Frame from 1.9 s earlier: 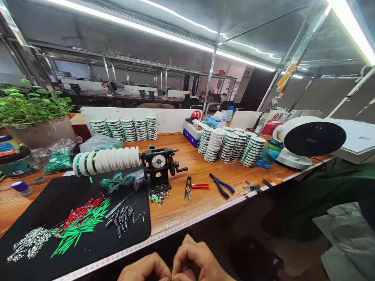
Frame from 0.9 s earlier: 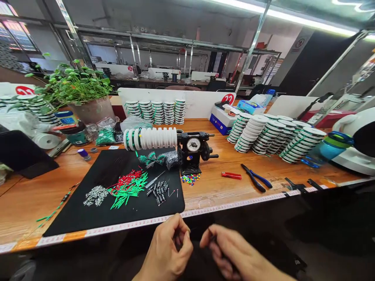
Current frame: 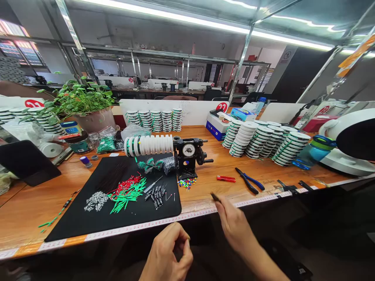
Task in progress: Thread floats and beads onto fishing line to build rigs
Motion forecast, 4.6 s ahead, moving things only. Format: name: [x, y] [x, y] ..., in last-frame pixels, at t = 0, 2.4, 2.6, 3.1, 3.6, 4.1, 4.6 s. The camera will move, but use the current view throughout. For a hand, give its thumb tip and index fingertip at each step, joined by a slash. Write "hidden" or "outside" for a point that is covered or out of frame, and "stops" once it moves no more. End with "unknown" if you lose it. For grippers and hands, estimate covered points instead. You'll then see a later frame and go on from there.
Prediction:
short dark cord: hidden hidden [177, 236] [195, 217] [172, 232] [160, 235] [163, 239]
left hand: [182, 244]/[185, 251] [140, 209]/[144, 223] [179, 248]/[183, 258] [196, 276]/[188, 278] [183, 244]/[182, 244] [186, 246]/[180, 244] [189, 250]/[185, 253]

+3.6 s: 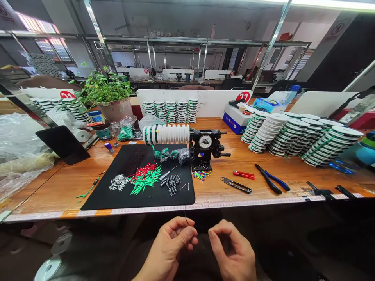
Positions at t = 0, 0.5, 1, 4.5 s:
short dark cord: [186, 216] [174, 217] [177, 221] hidden
left hand: [197, 228]/[195, 228] [200, 230]/[193, 228] [203, 235]/[198, 237] [133, 172]/[133, 174]
right hand: [210, 230]/[210, 239] [208, 243]/[205, 252] [204, 238]/[200, 243] unknown

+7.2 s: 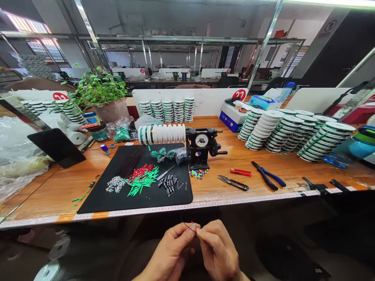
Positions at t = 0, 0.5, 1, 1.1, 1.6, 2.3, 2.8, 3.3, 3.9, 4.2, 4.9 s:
short dark cord: [189, 226] [186, 227] [195, 220] [195, 226] [197, 217] [204, 207] [203, 208] [206, 204] [173, 218] [160, 207] [166, 190]
small red rig sleeve: [193, 223] [194, 231] [193, 236] [192, 234] [190, 237] [198, 244] [197, 247] [195, 234] [171, 224] [159, 212] [166, 195]
left hand: [197, 229]/[199, 233] [201, 232]/[201, 246] [198, 229]/[198, 239] [196, 227]/[197, 238] [195, 230]/[190, 238] [201, 235]/[200, 244] [203, 239]/[202, 244] [201, 233]/[198, 242] [176, 221]/[171, 231] [161, 210]/[158, 218] [171, 193]/[167, 201]
right hand: [202, 235]/[194, 237] [200, 230]/[197, 233] [207, 228]/[203, 231] [204, 230]/[199, 235] [199, 227]/[197, 235] [197, 223]/[200, 237] [198, 223]/[201, 238] [197, 226]/[201, 237] [188, 197]/[187, 199] [182, 171]/[179, 174] [189, 173]/[185, 173]

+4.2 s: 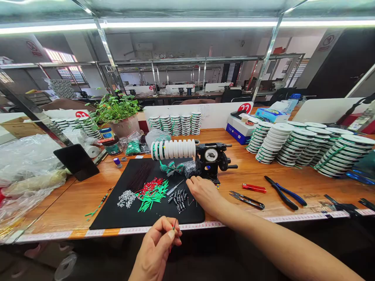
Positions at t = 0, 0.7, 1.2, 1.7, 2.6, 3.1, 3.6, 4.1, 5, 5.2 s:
short dark cord: [175, 223] [181, 205] [190, 201] [199, 203] [220, 201] [223, 201] [222, 200] [221, 208] [226, 205] [227, 203]
small red rig sleeve: [174, 229] [181, 210] [190, 207] [198, 212] [218, 219] [220, 219] [218, 215] hidden hidden hidden
left hand: [177, 227]/[173, 236] [186, 209]/[181, 217] [195, 205]/[191, 212] [203, 212]/[199, 214] [223, 211]/[221, 212] [226, 211]/[223, 213] [221, 212]/[223, 214] [224, 210]/[219, 216] [221, 205]/[223, 211] [226, 206]/[224, 213]
right hand: [194, 184]/[190, 188] [202, 187]/[197, 187] [208, 183]/[203, 188] [224, 211]/[218, 208] [230, 228]/[225, 234] [233, 232]/[226, 236] [232, 221]/[226, 221] [233, 215]/[221, 210] [224, 187]/[221, 188] [231, 205]/[227, 203]

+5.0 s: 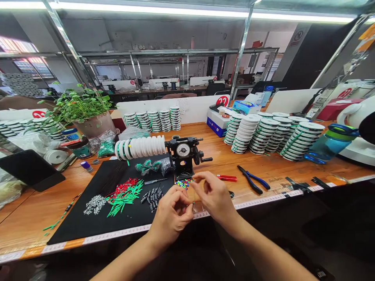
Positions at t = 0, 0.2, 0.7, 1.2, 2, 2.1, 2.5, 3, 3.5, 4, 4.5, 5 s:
short dark cord: [193, 203] [194, 201] [194, 201] [195, 202] [195, 201] [195, 201] [196, 196] [197, 202] [197, 200] [196, 198] stops
left hand: [190, 203]/[190, 210] [193, 204]/[190, 211] [191, 208]/[198, 214] [193, 203]/[193, 208] [190, 203]/[197, 208] [192, 202]/[193, 208] [194, 207]/[197, 212] [192, 203]/[195, 209] [191, 208]/[197, 210] [195, 207]/[194, 212] [191, 209]/[201, 210] [196, 208]/[195, 214]
right hand: [191, 185]/[191, 186] [196, 203]/[195, 200] [195, 198]/[190, 203] [196, 185]/[197, 189] [187, 187]/[190, 192] [194, 185]/[195, 189] [202, 214]/[196, 216] [196, 186]/[197, 191] [198, 203]/[193, 206] [200, 200]/[199, 203] [192, 194]/[192, 201] [197, 211]/[196, 212]

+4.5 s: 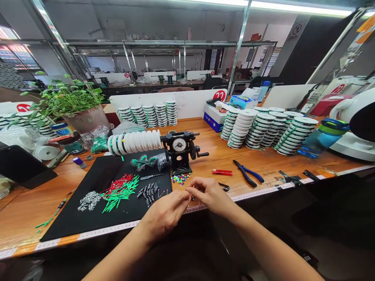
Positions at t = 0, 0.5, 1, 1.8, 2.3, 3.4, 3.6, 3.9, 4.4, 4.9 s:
short dark cord: [192, 192] [192, 191] [192, 191] [194, 191] [194, 192] [195, 202] [194, 201] [194, 202] [192, 192] [191, 189]
left hand: [186, 204]/[196, 205] [191, 203]/[190, 209] [187, 203]/[194, 206] [194, 204]/[193, 208] [196, 206]/[196, 210] [179, 198]/[197, 210] [188, 199]/[196, 216] [188, 199]/[195, 214] [198, 206]/[196, 213] [198, 205]/[196, 217]
right hand: [187, 189]/[188, 196] [192, 205]/[192, 206] [194, 195]/[191, 199] [193, 208]/[193, 211] [199, 208]/[197, 214] [194, 210]/[191, 217] [194, 211]/[190, 217] [195, 208]/[194, 216] [196, 208]/[196, 211] [198, 206]/[196, 208]

